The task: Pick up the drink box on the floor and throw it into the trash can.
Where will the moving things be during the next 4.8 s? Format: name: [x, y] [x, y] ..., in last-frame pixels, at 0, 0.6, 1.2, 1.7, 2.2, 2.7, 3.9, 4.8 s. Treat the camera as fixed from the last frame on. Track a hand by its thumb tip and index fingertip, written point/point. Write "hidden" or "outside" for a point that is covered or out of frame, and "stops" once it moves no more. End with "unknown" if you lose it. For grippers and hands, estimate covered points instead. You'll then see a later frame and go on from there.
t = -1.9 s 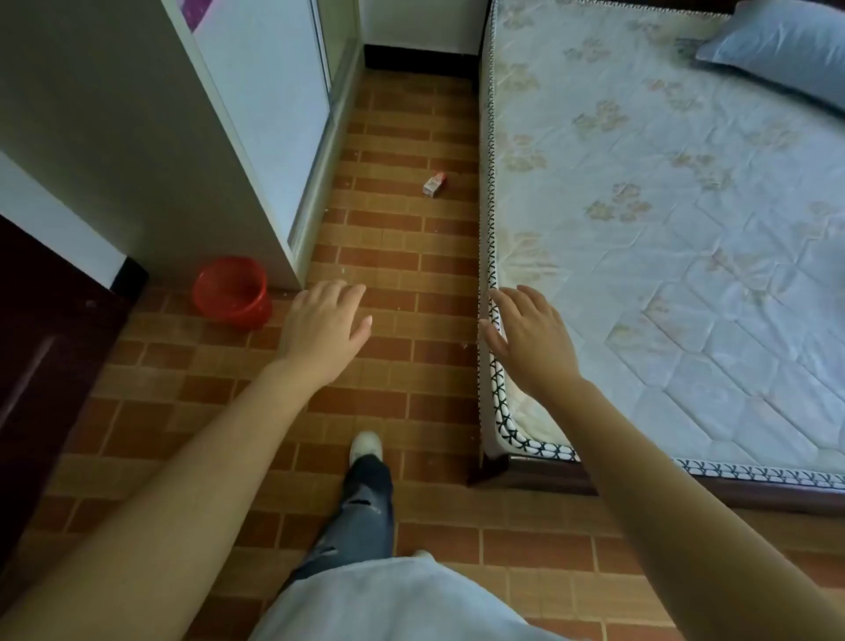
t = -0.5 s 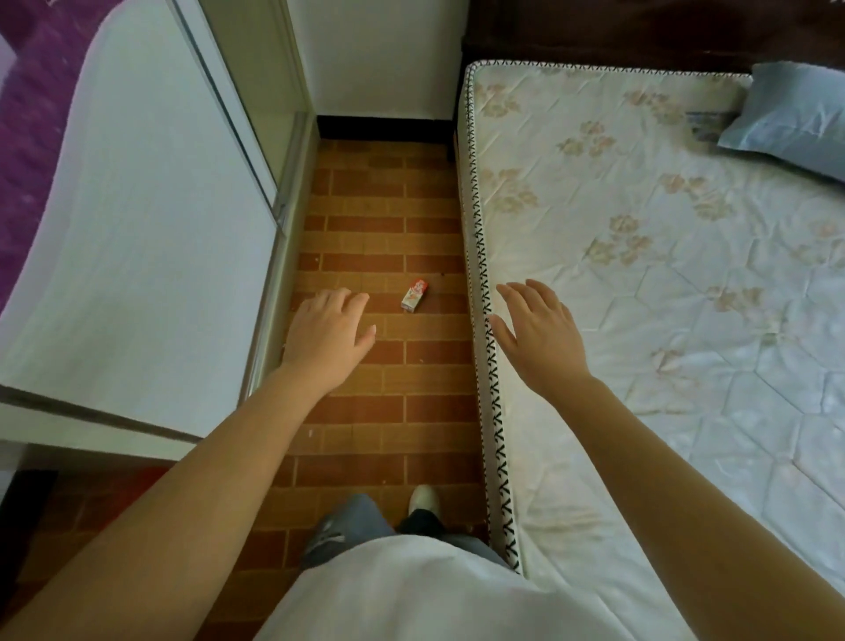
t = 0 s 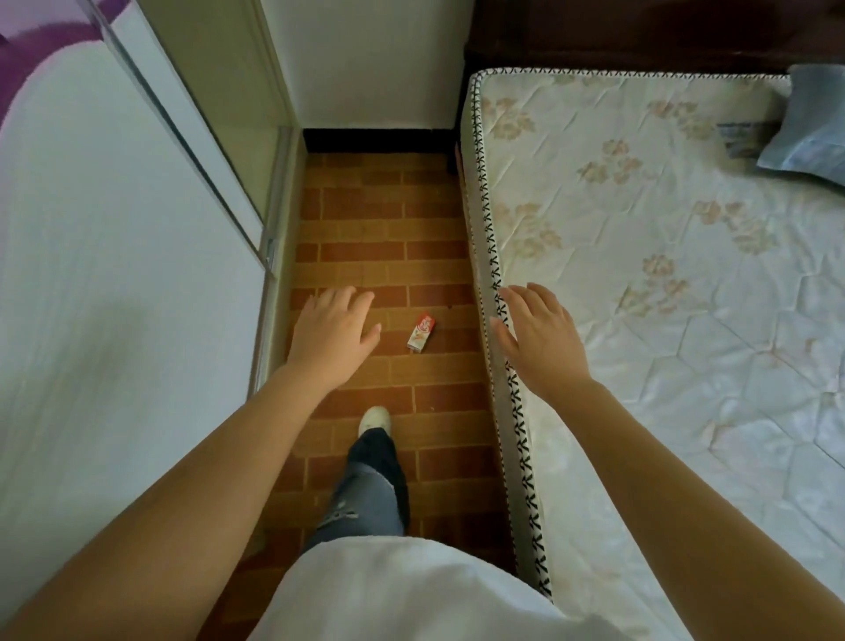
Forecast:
red and white drink carton: [421, 333] [421, 333] [421, 333] [421, 333] [421, 333] [421, 333] [428, 328] [433, 269]
left hand: [378, 322]/[368, 290] [380, 194]/[378, 173] [395, 288]/[394, 271] [397, 336]/[399, 318] [395, 351]/[392, 335] [395, 361]/[392, 341] [390, 363]/[392, 341] [396, 275]/[395, 253]
right hand: [493, 318]/[504, 293] [456, 194]/[468, 182] [441, 294]/[450, 279] [438, 340]/[444, 328] [428, 345]/[435, 334] [418, 341]/[431, 339] [422, 340]/[437, 335] [432, 284]/[452, 269]

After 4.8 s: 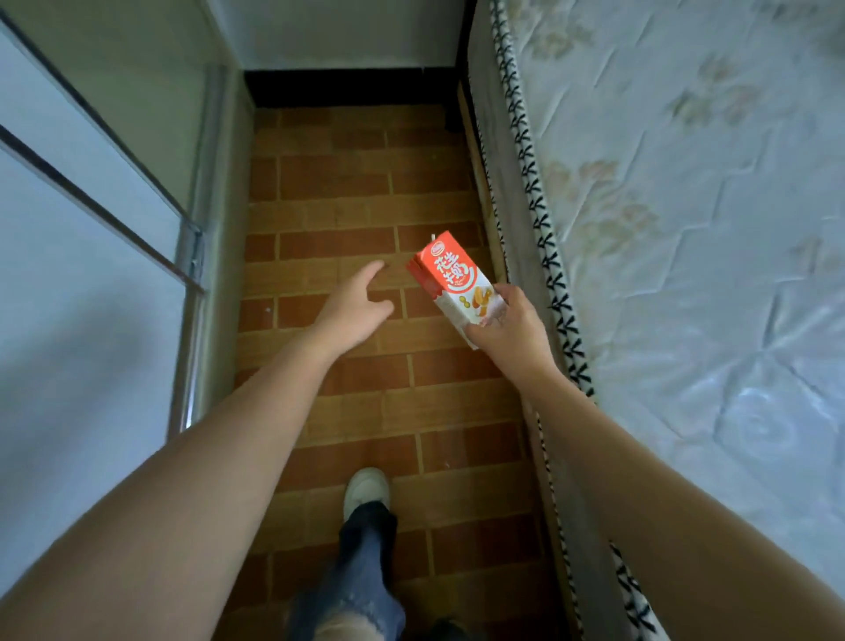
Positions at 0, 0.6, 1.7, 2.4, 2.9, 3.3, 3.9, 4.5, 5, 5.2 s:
red and white drink carton: [458, 286] [803, 422] hidden hidden hidden hidden hidden hidden hidden hidden
left hand: [389, 301]/[385, 257] [423, 583]/[401, 247] unknown

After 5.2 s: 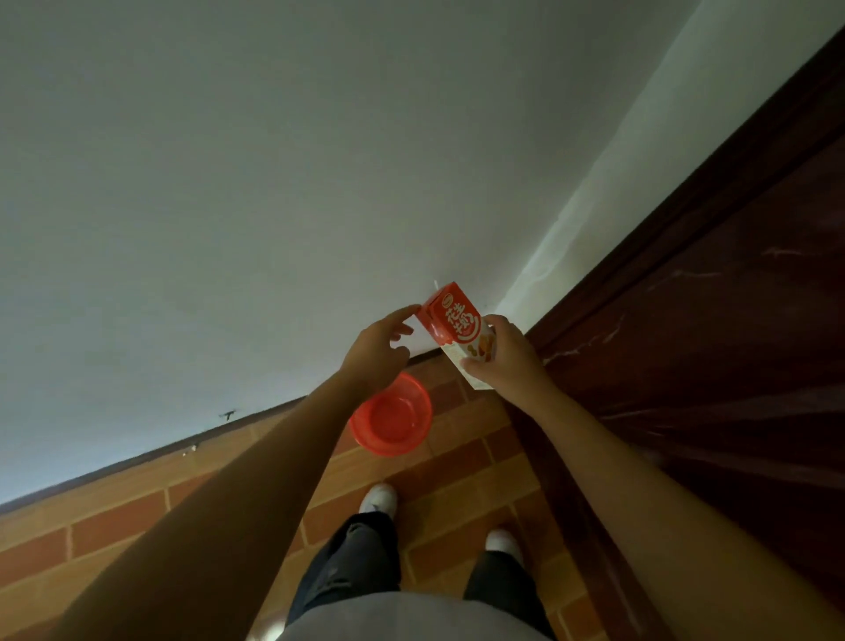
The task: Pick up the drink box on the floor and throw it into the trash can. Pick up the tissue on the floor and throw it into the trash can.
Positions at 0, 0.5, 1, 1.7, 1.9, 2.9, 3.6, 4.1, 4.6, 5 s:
red and white drink carton: [458, 332] [454, 385] [394, 415] [388, 424] [388, 426] [371, 448] [371, 448] [371, 448] hidden hidden
left hand: [398, 351]/[415, 303] [408, 418]/[409, 371] [366, 439]/[356, 413] [361, 432]/[348, 415] [361, 432]/[348, 415] [306, 444]/[287, 431] outside outside outside outside
right hand: [459, 361]/[478, 320] [453, 405]/[456, 366] [393, 426]/[395, 399] [388, 431]/[391, 410] [388, 433]/[391, 411] [354, 407]/[347, 394] [1, 513]/outside outside outside outside

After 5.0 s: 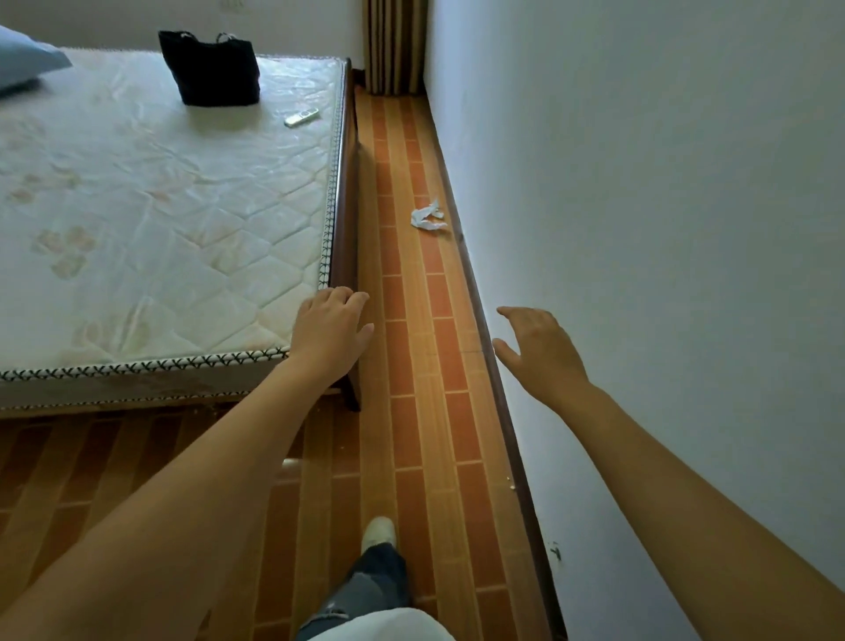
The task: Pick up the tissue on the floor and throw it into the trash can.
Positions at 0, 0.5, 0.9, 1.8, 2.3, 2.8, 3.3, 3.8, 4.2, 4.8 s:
left hand: [372, 319]/[363, 290] [379, 200]/[375, 183] [404, 138]/[399, 126] [396, 65]/[395, 58] [402, 50]/[400, 46] [414, 30]/[412, 27] [416, 38]/[417, 37] [416, 86]/[416, 83] [416, 151]/[417, 147] [406, 211]/[408, 204]
right hand: [493, 336]/[500, 306] [481, 211]/[491, 196] [484, 138]/[490, 128] [454, 58]/[461, 55] [450, 40]/[455, 40] [448, 22]/[452, 23] [442, 33]/[448, 34] [441, 86]/[446, 85] [438, 153]/[442, 151] [434, 203]/[436, 201]

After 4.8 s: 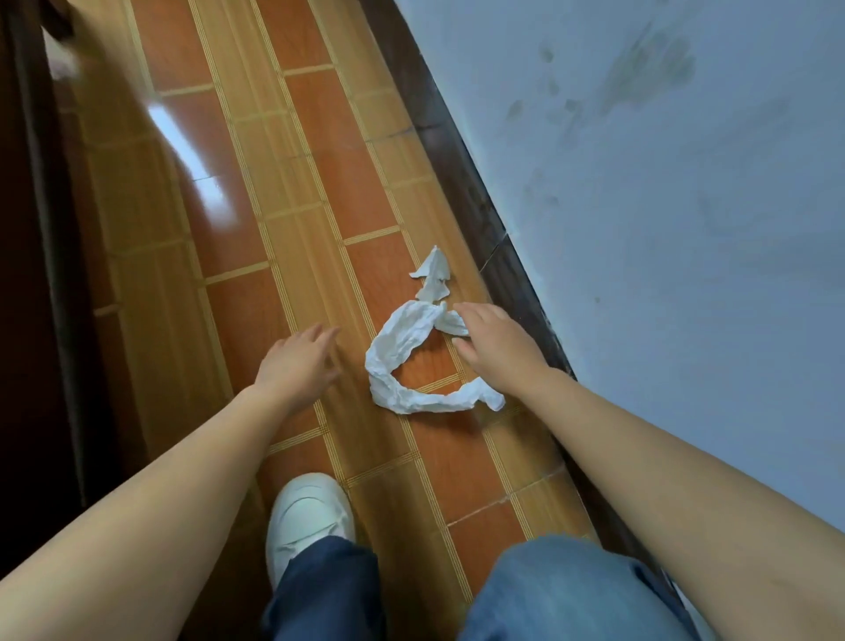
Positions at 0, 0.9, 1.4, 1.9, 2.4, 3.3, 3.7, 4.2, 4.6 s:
long crumpled white tissue: [389, 354] [389, 356] [419, 339] [444, 349] [453, 345] [467, 342] [503, 266] hidden hidden
small white tissue scrap: [432, 274] [432, 274] [432, 274] [432, 274] [437, 268] [378, 254] [311, 120] hidden hidden
left hand: [341, 366]/[336, 320] [340, 386]/[324, 331] [342, 384]/[324, 333] [400, 315]/[392, 312] [434, 284]/[413, 275] [365, 267]/[378, 268] [287, 156]/[309, 135] unknown
right hand: [455, 334]/[453, 302] [443, 322]/[451, 299] [484, 303]/[479, 298] [505, 316]/[494, 308] [513, 317]/[501, 305] [520, 297]/[502, 290] [600, 184]/[571, 165] unknown

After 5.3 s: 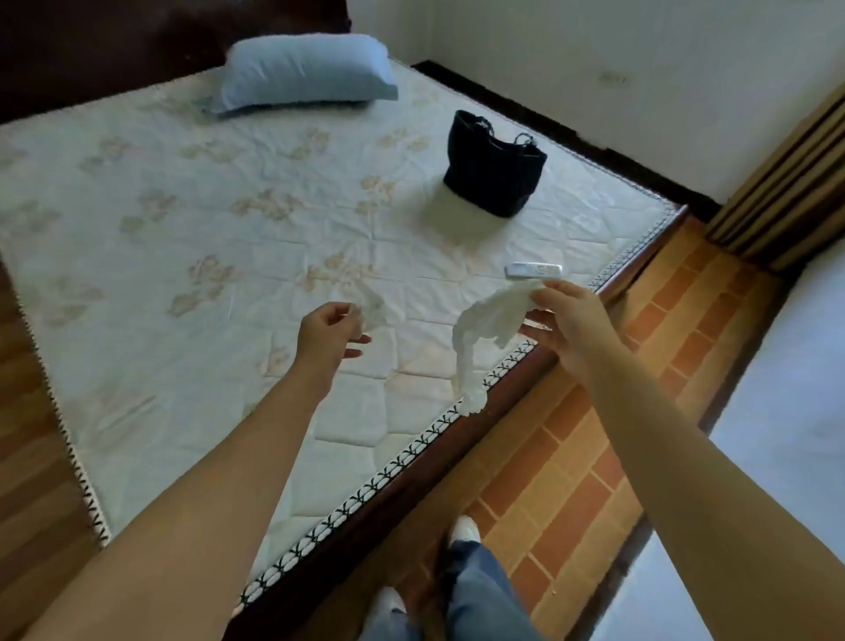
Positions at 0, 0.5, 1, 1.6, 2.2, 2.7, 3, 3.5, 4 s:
long crumpled white tissue: [478, 328] [188, 380] outside outside outside outside outside outside outside
small white tissue scrap: [370, 311] [41, 472] outside outside outside outside outside outside outside
left hand: [356, 317]/[361, 311] [56, 487]/[54, 473] outside outside outside outside outside outside outside
right hand: [531, 299]/[521, 288] [232, 313]/[208, 310] outside outside outside outside outside outside outside

